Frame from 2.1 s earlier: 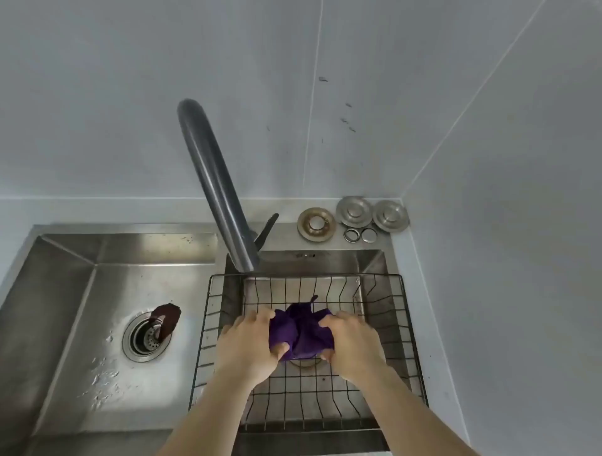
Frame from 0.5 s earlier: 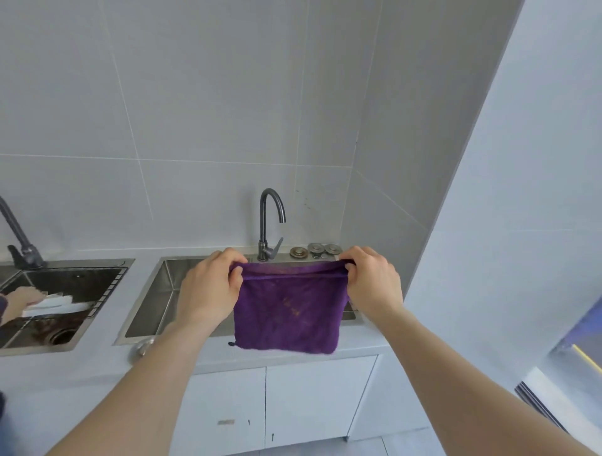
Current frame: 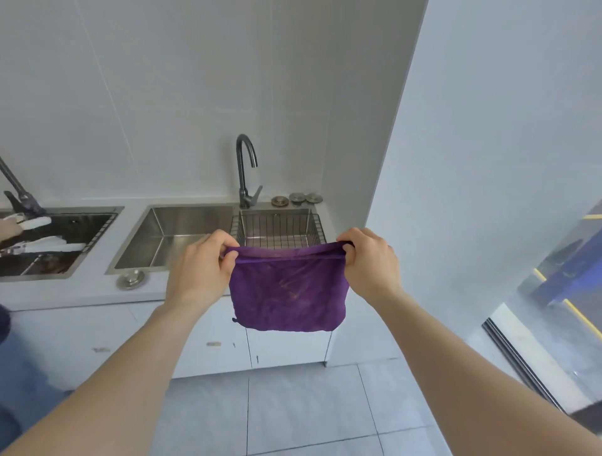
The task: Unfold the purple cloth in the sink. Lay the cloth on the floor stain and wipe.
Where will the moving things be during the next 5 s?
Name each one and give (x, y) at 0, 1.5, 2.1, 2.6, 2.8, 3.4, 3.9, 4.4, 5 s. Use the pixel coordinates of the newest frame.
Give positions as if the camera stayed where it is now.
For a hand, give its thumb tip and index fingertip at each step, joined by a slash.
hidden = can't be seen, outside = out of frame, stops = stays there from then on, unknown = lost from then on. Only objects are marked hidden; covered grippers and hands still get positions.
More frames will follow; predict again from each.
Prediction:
purple cloth: (288, 289) outside outside outside outside (285, 455) outside (270, 445) outside
left hand: (231, 252)/(236, 250) outside outside outside/(241, 453) stops
right hand: (355, 245)/(340, 240) outside outside outside outside (285, 438)/(284, 428) outside (256, 449)/(251, 437) outside/(280, 449)

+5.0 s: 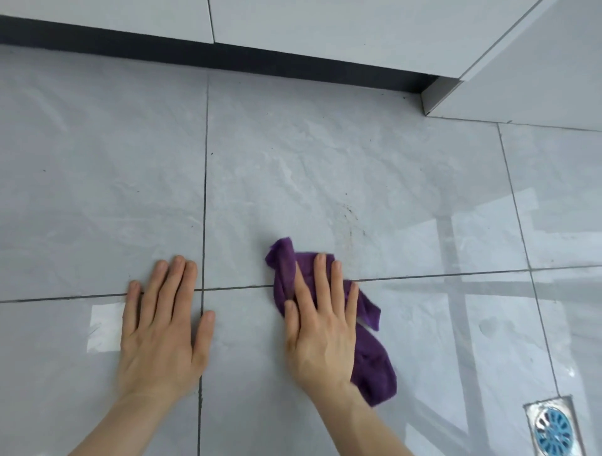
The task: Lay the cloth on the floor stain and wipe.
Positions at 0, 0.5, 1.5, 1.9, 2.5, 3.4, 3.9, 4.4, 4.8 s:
purple cloth: (329, 315) (318, 307) (352, 360) (373, 241) (224, 332) (275, 362) (281, 402) (287, 372) (300, 316)
left hand: (203, 312)/(183, 266) (203, 312)/(183, 267) (205, 312)/(184, 266) (205, 315)/(182, 268) (154, 357)/(126, 304) (275, 395)/(272, 321) (262, 406)/(268, 377) (258, 358)/(248, 328) (214, 332)/(200, 282)
right hand: (296, 300)/(301, 268) (313, 305)/(307, 296) (334, 344)/(354, 312) (377, 219)/(391, 199) (198, 341)/(199, 296) (277, 391)/(284, 325) (308, 404)/(290, 387) (279, 371)/(301, 318) (262, 336)/(271, 294)

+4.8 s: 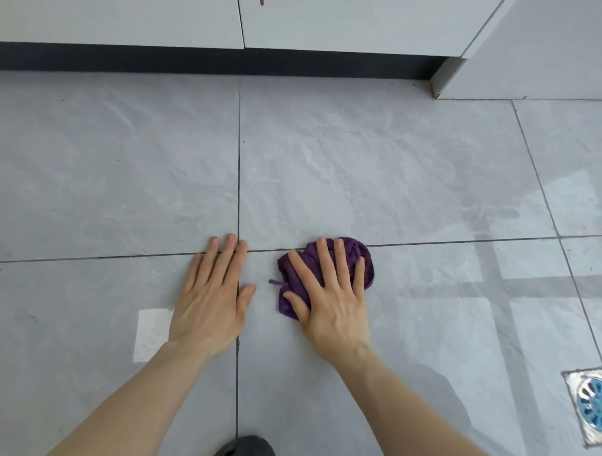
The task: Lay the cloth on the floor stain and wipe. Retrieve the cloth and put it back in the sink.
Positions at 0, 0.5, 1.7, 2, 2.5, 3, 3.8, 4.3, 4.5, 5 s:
purple cloth: (323, 274) (344, 278) (343, 375) outside hidden hidden hidden hidden hidden hidden
left hand: (248, 284)/(236, 245) (244, 274)/(237, 239) (336, 373)/(341, 344) outside/(411, 431) unknown
right hand: (289, 290)/(297, 255) (313, 294)/(320, 259) (357, 383)/(348, 352) outside/(459, 445) unknown

